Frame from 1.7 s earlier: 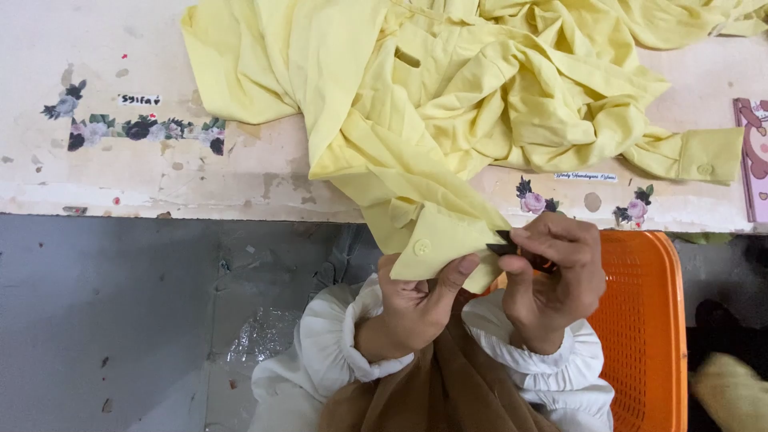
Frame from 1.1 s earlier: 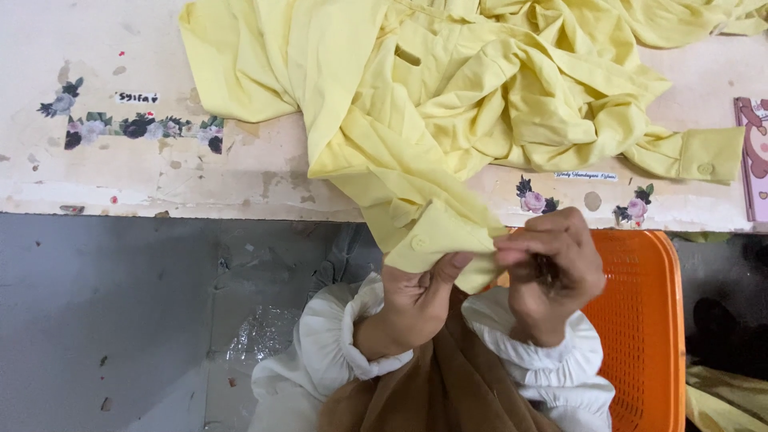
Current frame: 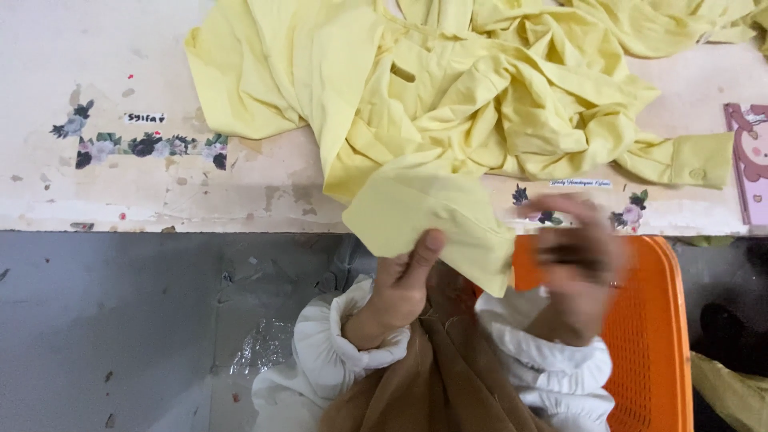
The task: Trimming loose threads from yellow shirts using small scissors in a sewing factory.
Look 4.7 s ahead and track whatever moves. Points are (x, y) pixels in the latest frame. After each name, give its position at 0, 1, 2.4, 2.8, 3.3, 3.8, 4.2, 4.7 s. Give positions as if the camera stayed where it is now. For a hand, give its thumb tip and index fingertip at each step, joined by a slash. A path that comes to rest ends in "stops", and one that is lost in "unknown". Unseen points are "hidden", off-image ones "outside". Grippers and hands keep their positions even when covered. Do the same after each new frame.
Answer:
yellow shirt: (430, 114) (440, 120) (423, 125) (428, 126) (426, 128) (423, 127) stops
small black thread snips: (574, 256) (557, 276) (530, 271) (539, 289) (525, 270) (525, 261) (522, 263) (531, 262)
left hand: (433, 239)/(439, 209) (455, 256)/(441, 216) (462, 272)/(439, 238) (460, 271)/(439, 233) (452, 273)/(431, 236) (449, 272)/(449, 240) (439, 278)/(338, 174) (448, 261)/(456, 251)
right hand: (536, 258)/(542, 203) (519, 246)/(502, 265) (520, 276)/(523, 258) (507, 273)/(500, 276) (505, 277)/(520, 252) (495, 250)/(487, 242) (487, 256)/(477, 261) (487, 245)/(480, 246)

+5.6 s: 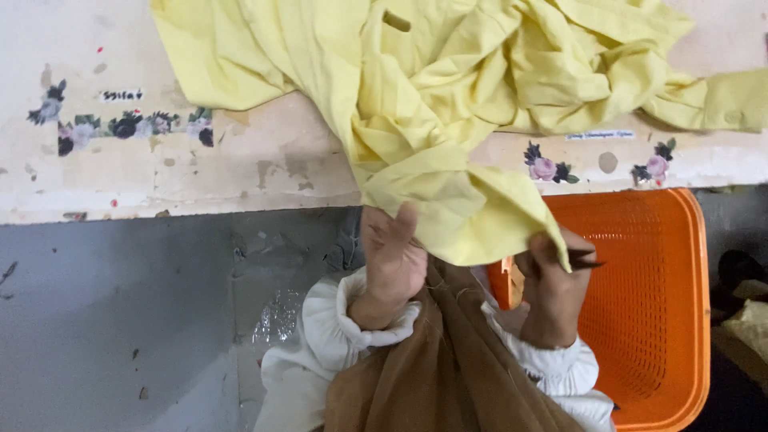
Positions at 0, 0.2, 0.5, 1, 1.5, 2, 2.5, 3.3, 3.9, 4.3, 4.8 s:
yellow shirt: (422, 82) (432, 88) (431, 89) (430, 90) (436, 90) (437, 90) (437, 89) (430, 95) (431, 93) (420, 88) (425, 93)
small black thread snips: (574, 259) (600, 246) (623, 245) (633, 230) (563, 290) (551, 253) (548, 257) (591, 247) (557, 188) (594, 239) (580, 282)
left hand: (396, 194)/(399, 177) (410, 190)/(397, 181) (508, 251)/(460, 164) (469, 209)/(483, 204) (492, 236)/(483, 215) (481, 225)/(474, 206) (481, 227)/(473, 211) (504, 248)/(491, 193) (428, 239)/(458, 218) (463, 228)/(475, 186) (472, 237)/(478, 233)
right hand: (534, 235)/(533, 260) (594, 240)/(540, 204) (613, 223)/(568, 201) (609, 173)/(640, 158) (525, 234)/(521, 238) (537, 262)/(548, 228) (538, 262)/(540, 239) (594, 252)/(555, 241) (531, 162)/(531, 175) (561, 202)/(576, 171) (535, 238)/(559, 215)

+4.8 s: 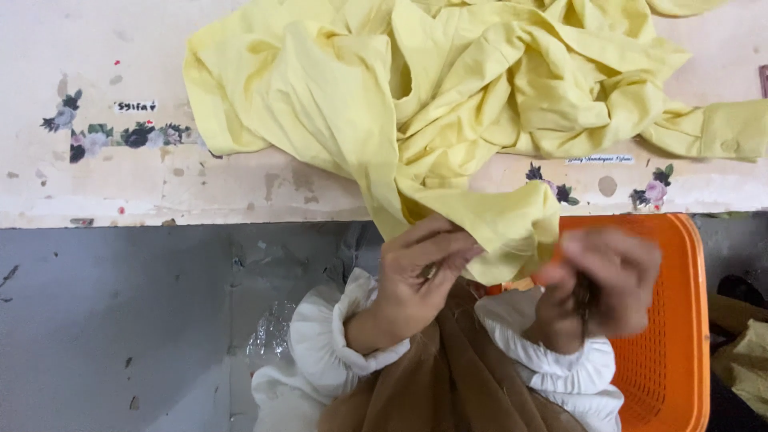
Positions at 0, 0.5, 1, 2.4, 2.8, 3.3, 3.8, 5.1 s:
yellow shirt: (432, 104) (443, 104) (446, 104) (447, 104) (447, 101) (453, 99) (450, 100) (436, 104)
small black thread snips: (584, 294) (567, 268) (535, 262) (555, 291) (535, 272) (573, 263) (553, 273) (607, 270)
left hand: (477, 247)/(483, 244) (493, 251)/(498, 244) (487, 253)/(505, 247) (512, 274)/(495, 268) (495, 263)/(482, 287) (486, 278)/(490, 284) (479, 285)/(483, 291) (440, 233)/(417, 239)
right hand: (540, 249)/(564, 227) (520, 242)/(512, 242) (536, 270)/(527, 239) (525, 271)/(523, 250) (519, 270)/(543, 264) (554, 267)/(556, 247) (543, 277)/(546, 257) (552, 245)/(560, 237)

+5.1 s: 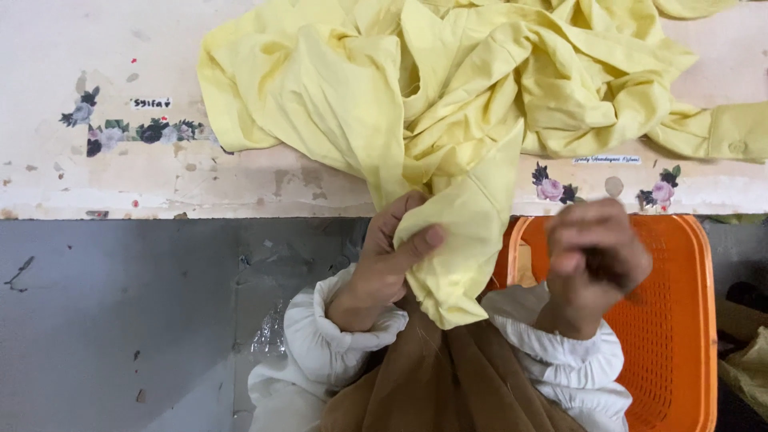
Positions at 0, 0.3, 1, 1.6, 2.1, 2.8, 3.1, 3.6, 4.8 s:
small black thread snips: (606, 268) (572, 291) (606, 327) (529, 252) (545, 286) (531, 237) (534, 251) (596, 323) (587, 265)
left hand: (443, 230)/(420, 237) (434, 209)/(420, 217) (436, 228)/(421, 213) (466, 282)/(437, 220) (460, 264)/(436, 220) (441, 228)/(452, 244) (469, 261)/(468, 254) (454, 246)/(461, 241) (448, 245)/(459, 246)
right hand: (553, 243)/(561, 236) (565, 297)/(594, 271) (576, 289)/(589, 295) (505, 257)/(513, 252) (504, 298)/(525, 266) (490, 218)/(486, 239) (500, 237)/(489, 247) (534, 281)/(548, 298) (553, 240)/(543, 253)

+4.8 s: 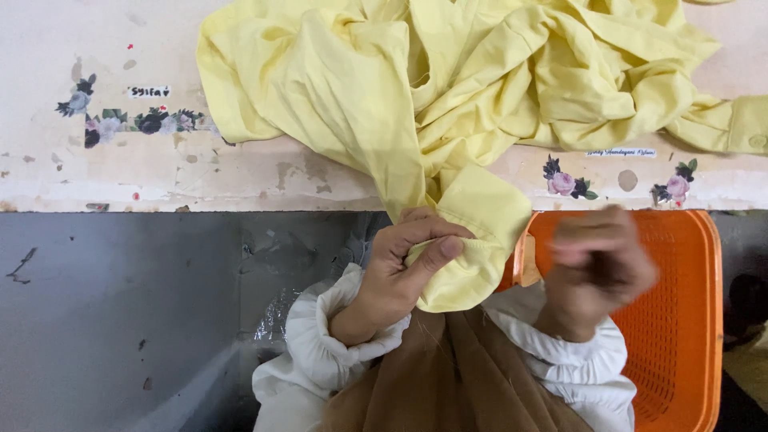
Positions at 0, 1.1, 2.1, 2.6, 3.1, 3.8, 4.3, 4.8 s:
small black thread snips: (604, 266) (576, 230) (584, 263) (583, 263) (591, 262) (598, 257) (583, 268) (585, 273)
left hand: (459, 244)/(470, 244) (439, 221)/(445, 190) (513, 239)/(516, 230) (523, 232)/(529, 224) (534, 247)/(507, 226) (521, 260)/(502, 244) (508, 229)/(504, 228) (514, 234)/(500, 233)
right hand: (567, 239)/(557, 252) (541, 218)/(527, 212) (564, 218)/(552, 224) (562, 225)/(551, 227) (570, 217)/(559, 221) (586, 212)/(574, 207) (570, 223)/(561, 220) (568, 224)/(565, 220)

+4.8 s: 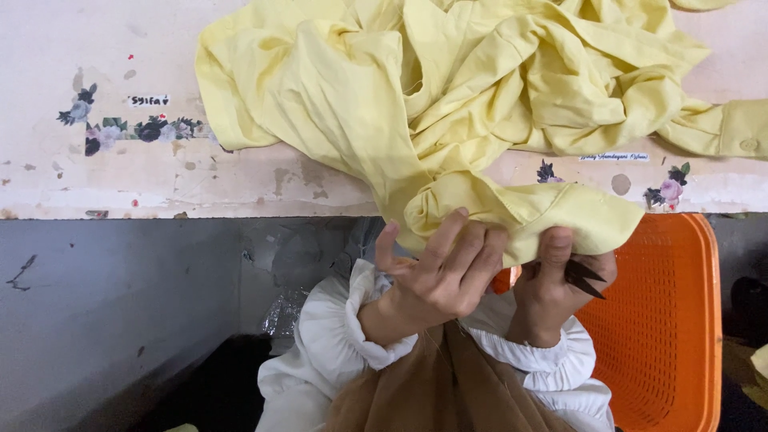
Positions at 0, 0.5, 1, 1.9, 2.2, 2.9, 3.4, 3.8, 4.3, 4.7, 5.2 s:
small black thread snips: (577, 275) (583, 270) (579, 276) (593, 267) (602, 269) (604, 266) (623, 267) (619, 283) (615, 279) (602, 333) (586, 250)
left hand: (505, 237)/(492, 236) (482, 255)/(494, 234) (487, 262)/(493, 249) (494, 287)/(488, 276) (476, 311)/(447, 344) (401, 347)/(395, 394) (530, 371)/(532, 382) (512, 280)/(504, 225) (512, 252)/(509, 226) (504, 247)/(494, 219) (482, 260)/(463, 221)
right hand: (560, 227)/(558, 223) (570, 226)/(566, 217) (566, 229)/(556, 220) (585, 221)/(587, 209) (592, 221)/(592, 196) (578, 229)/(600, 215) (603, 231)/(606, 222) (595, 234)/(595, 224) (574, 266)/(581, 241) (654, 354)/(564, 329) (566, 215)/(543, 242)

